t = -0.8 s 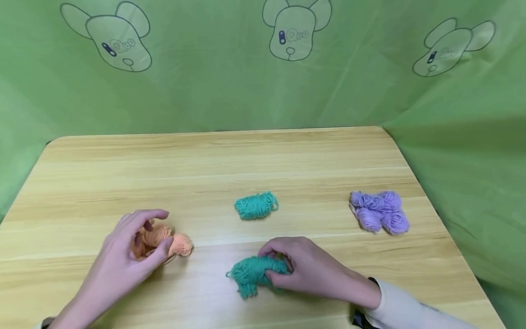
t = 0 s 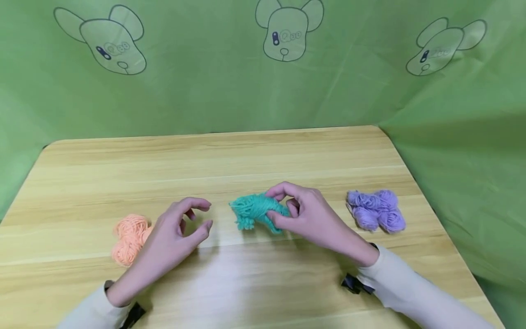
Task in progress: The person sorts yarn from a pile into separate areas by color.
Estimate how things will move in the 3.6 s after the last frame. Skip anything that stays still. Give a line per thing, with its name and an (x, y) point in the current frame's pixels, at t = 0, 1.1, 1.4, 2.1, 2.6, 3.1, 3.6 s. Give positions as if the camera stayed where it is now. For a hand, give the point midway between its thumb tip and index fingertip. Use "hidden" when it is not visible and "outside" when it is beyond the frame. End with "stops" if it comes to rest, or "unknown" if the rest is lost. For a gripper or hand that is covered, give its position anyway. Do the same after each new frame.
loose teal yarn bundle: (259, 210) (254, 162) (253, 156) stops
wound teal yarn skein: (252, 206) (252, 206) (252, 206) (253, 206) (253, 206) (251, 191) (251, 179)
left hand: (225, 215) (258, 204) (259, 204) (261, 205) (259, 209) (258, 196) (258, 184)
right hand: (279, 207) (273, 159) (273, 153) (274, 152) (281, 147) (294, 143) (323, 146)

